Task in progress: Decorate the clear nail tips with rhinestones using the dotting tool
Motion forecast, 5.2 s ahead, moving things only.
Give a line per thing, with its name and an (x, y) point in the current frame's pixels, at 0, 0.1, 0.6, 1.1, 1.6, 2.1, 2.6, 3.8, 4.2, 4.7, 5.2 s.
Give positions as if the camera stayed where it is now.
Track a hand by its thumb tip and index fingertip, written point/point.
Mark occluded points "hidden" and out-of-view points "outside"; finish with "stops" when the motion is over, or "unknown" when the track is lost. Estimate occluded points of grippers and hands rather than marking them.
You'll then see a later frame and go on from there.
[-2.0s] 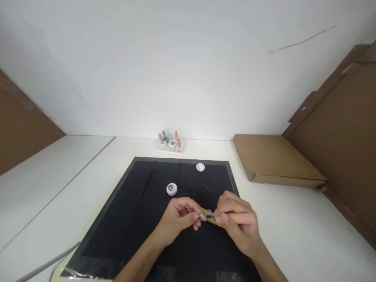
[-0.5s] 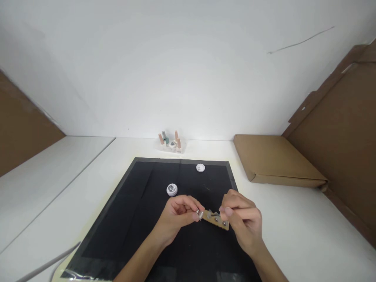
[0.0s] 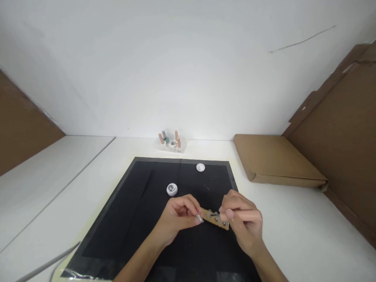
peach-handled nail brush: (238, 215) (236, 217) (234, 221) (234, 220) (235, 216) (234, 208) (232, 202) (230, 205) (230, 203) (227, 194) (225, 193)
clear nail tip on metal stand: (200, 218) (201, 218) (203, 217) (205, 217) (204, 213) (197, 203) (191, 199) (189, 197) (192, 206) (203, 230) (203, 218)
left hand: (217, 221)/(210, 218) (218, 221)/(212, 218) (219, 221)/(214, 218) (219, 223)/(214, 218) (218, 222)/(213, 216) (212, 205)/(208, 203) (210, 201)/(210, 198) (209, 198)/(210, 196) (216, 210)/(211, 204) (226, 231)/(222, 229) (219, 219)/(220, 219)
right hand: (240, 207)/(233, 228) (239, 209)/(230, 226) (233, 211)/(234, 238) (234, 210)/(233, 237) (234, 208)/(232, 229) (235, 199)/(237, 225) (236, 190)/(234, 216) (236, 195)/(234, 218) (237, 195)/(234, 218) (235, 187)/(233, 201) (231, 185)/(231, 201)

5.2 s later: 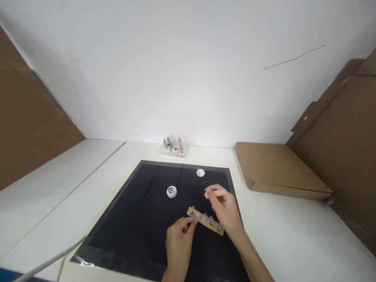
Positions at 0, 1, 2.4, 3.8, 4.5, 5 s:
peach-handled nail brush: (214, 193) (213, 197) (214, 196) (206, 258) (200, 248) (195, 188)
clear nail tip on metal stand: (205, 219) (205, 219) (204, 221) (184, 207) (177, 193) (180, 202)
left hand: (211, 218)/(213, 219) (207, 217)/(212, 220) (214, 225)/(220, 219) (196, 212)/(202, 209) (190, 195)/(192, 194) (191, 204)/(191, 204)
right hand: (220, 187)/(220, 201) (220, 190)/(218, 205) (220, 189)/(219, 204) (225, 256)/(206, 252) (216, 237)/(200, 243) (193, 194)/(198, 183)

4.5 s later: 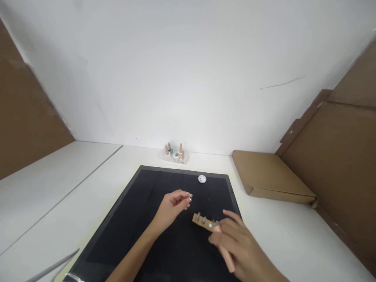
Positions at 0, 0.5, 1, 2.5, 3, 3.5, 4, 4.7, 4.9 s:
peach-handled nail brush: (224, 248) (213, 192) (213, 198) (212, 205) (212, 204) (211, 206) (211, 206) stops
clear nail tip on metal stand: (189, 197) (192, 206) (197, 204) (197, 204) (197, 208) (198, 205) (196, 207) (195, 208) (194, 204)
left hand: (206, 199)/(206, 198) (208, 208)/(207, 207) (212, 205)/(211, 209) (211, 202)/(210, 208) (210, 204)/(209, 208) (211, 201)/(212, 207) (210, 205)/(209, 210) (209, 204)/(207, 210) (208, 202)/(208, 207)
right hand: (237, 237)/(223, 244) (212, 197)/(215, 187) (213, 202)/(214, 195) (215, 203)/(211, 200) (216, 202)/(211, 200) (213, 209)/(208, 200) (214, 207)/(209, 200) stops

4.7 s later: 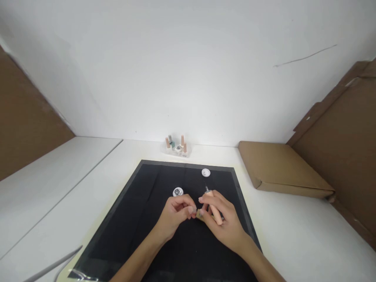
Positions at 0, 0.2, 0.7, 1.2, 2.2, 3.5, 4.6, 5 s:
peach-handled nail brush: (214, 208) (214, 206) (218, 201) (202, 189) (201, 174) (239, 171) (286, 159) (292, 183)
clear nail tip on metal stand: (194, 211) (193, 207) (171, 186) (160, 181) (183, 195) (194, 197) stops
small white jar: (178, 193) (178, 193) (178, 193) (178, 193) (199, 180) (211, 180) (196, 175) (206, 181)
left hand: (210, 207)/(208, 213) (209, 205)/(209, 209) (185, 186)/(189, 184) (179, 182)/(179, 178) (198, 196)/(199, 196) (241, 187)/(233, 167) (211, 149)/(237, 172) (223, 160)/(235, 181)
right hand: (217, 209)/(211, 203) (218, 208)/(212, 202) (223, 199)/(215, 189) (208, 184)/(204, 179) (210, 186)/(207, 168) (231, 197)/(245, 156) (293, 164)/(277, 162) (279, 191)/(275, 179)

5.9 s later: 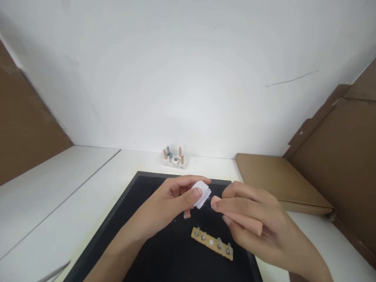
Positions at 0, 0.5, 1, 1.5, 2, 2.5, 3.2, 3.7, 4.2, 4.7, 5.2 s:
peach-handled nail brush: (235, 215) (234, 208) (235, 197) (234, 192) (234, 191) (232, 187) (230, 184) (240, 189) (236, 189) (229, 184) (224, 183)
small white jar: (201, 194) (201, 195) (203, 195) (204, 195) (204, 197) (205, 199) stops
left hand: (219, 188)/(227, 185) (220, 190)/(229, 186) (220, 190)/(233, 184) (218, 197)/(232, 183) (217, 203)/(231, 186) (216, 210)/(232, 189) (217, 211)/(232, 190) (220, 208)/(229, 191) (221, 210)/(232, 192) (220, 210)/(229, 192) (218, 207)/(228, 183)
right hand: (245, 217)/(223, 217) (242, 213)/(227, 215) (236, 203)/(231, 209) (235, 198)/(234, 205) (235, 194)/(235, 204) (236, 185)/(234, 202) (241, 174)/(237, 198) (244, 185)/(241, 202) (238, 184)/(240, 203) (237, 175)/(245, 202) (237, 171)/(242, 197)

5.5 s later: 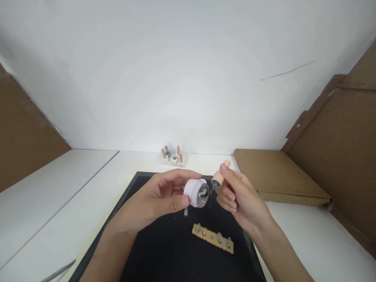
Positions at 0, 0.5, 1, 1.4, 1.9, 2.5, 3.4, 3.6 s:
peach-handled nail brush: (220, 175) (228, 175) (235, 174) (242, 172) (248, 176) (252, 182) (256, 198) (255, 198)
clear nail tip on metal stand: (186, 211) (186, 211) (186, 211) (186, 211) (185, 216) (188, 198) (212, 200) (213, 201)
small white jar: (197, 193) (186, 187) (174, 205) (171, 208) (171, 208) hidden hidden hidden
left hand: (206, 202)/(215, 180) (204, 193)/(202, 182) (188, 213)/(190, 200) (183, 216)/(185, 206) (198, 221)/(200, 216) (210, 202)/(211, 202) (230, 210)/(242, 213) (229, 208)/(240, 210)
right hand: (231, 164)/(238, 188) (235, 169)/(236, 185) (244, 169)/(242, 186) (251, 167)/(248, 183) (258, 171)/(256, 189) (263, 176)/(262, 197) (274, 195)/(249, 201) (270, 199)/(246, 212)

